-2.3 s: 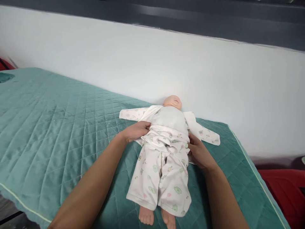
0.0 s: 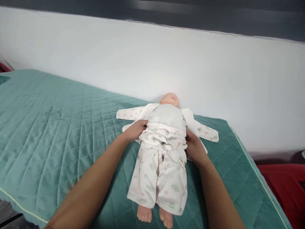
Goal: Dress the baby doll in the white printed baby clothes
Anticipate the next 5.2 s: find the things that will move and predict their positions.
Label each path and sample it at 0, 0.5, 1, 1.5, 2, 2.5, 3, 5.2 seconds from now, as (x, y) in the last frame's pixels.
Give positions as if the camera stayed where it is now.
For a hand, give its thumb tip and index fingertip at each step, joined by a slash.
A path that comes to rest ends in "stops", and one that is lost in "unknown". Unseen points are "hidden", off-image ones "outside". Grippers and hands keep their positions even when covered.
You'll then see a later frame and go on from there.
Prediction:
left hand: (149, 131)/(151, 133) (150, 132)/(149, 132) (156, 131)/(156, 131) (158, 127)/(159, 129) (157, 131)/(156, 131) (150, 123)/(151, 124) (159, 135)/(155, 131) (150, 122)/(148, 122)

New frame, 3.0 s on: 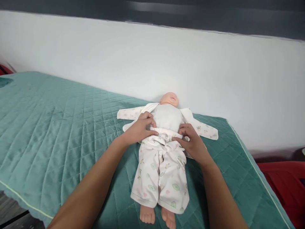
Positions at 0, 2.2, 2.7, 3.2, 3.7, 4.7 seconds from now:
baby doll: (167, 118) (167, 118) (167, 118) (167, 118) (167, 118) (169, 112)
left hand: (160, 133)/(156, 129) (151, 120)/(149, 121) (147, 127)/(148, 123) (145, 119)/(146, 118) (146, 123)/(147, 124) (157, 126)/(158, 124)

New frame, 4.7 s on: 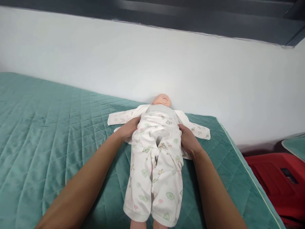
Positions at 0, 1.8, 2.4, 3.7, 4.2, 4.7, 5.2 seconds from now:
white printed baby pants: (156, 163) (160, 162) (159, 165) (160, 158) (161, 153) stops
left hand: (149, 129)/(150, 126) (149, 125)/(150, 124) (154, 120)/(155, 117) (153, 111)/(152, 113) (151, 107)/(149, 107) (151, 114)/(155, 108) (148, 114)/(151, 111)
right hand: (170, 132)/(168, 126) (176, 128)/(174, 126) (174, 122)/(172, 120) (169, 115)/(171, 120) (168, 109)/(173, 114) (170, 115)/(165, 111) (170, 121)/(167, 111)

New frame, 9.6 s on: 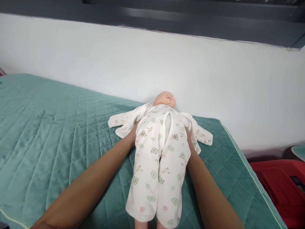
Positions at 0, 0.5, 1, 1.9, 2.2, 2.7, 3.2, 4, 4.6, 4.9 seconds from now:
white printed baby pants: hidden (159, 152) (160, 152) (160, 156) (160, 163) (159, 159) (158, 153) (158, 163) (157, 158) (157, 158)

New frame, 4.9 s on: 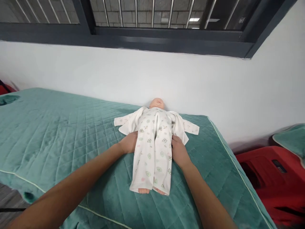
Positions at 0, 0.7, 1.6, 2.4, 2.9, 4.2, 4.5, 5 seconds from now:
left hand: (144, 144)/(145, 141) (145, 137)/(146, 138) (137, 144)/(141, 143) (138, 141)/(138, 143) (129, 130)/(125, 131) (118, 123)/(117, 127) (121, 124)/(120, 127) (124, 126)/(122, 126)
right hand: (169, 143)/(164, 142) (170, 153)/(159, 151) (169, 151)/(165, 152) (171, 153)/(169, 159) (185, 139)/(187, 138) (162, 145)/(160, 146) (168, 147)/(165, 142) (172, 153)/(169, 151)

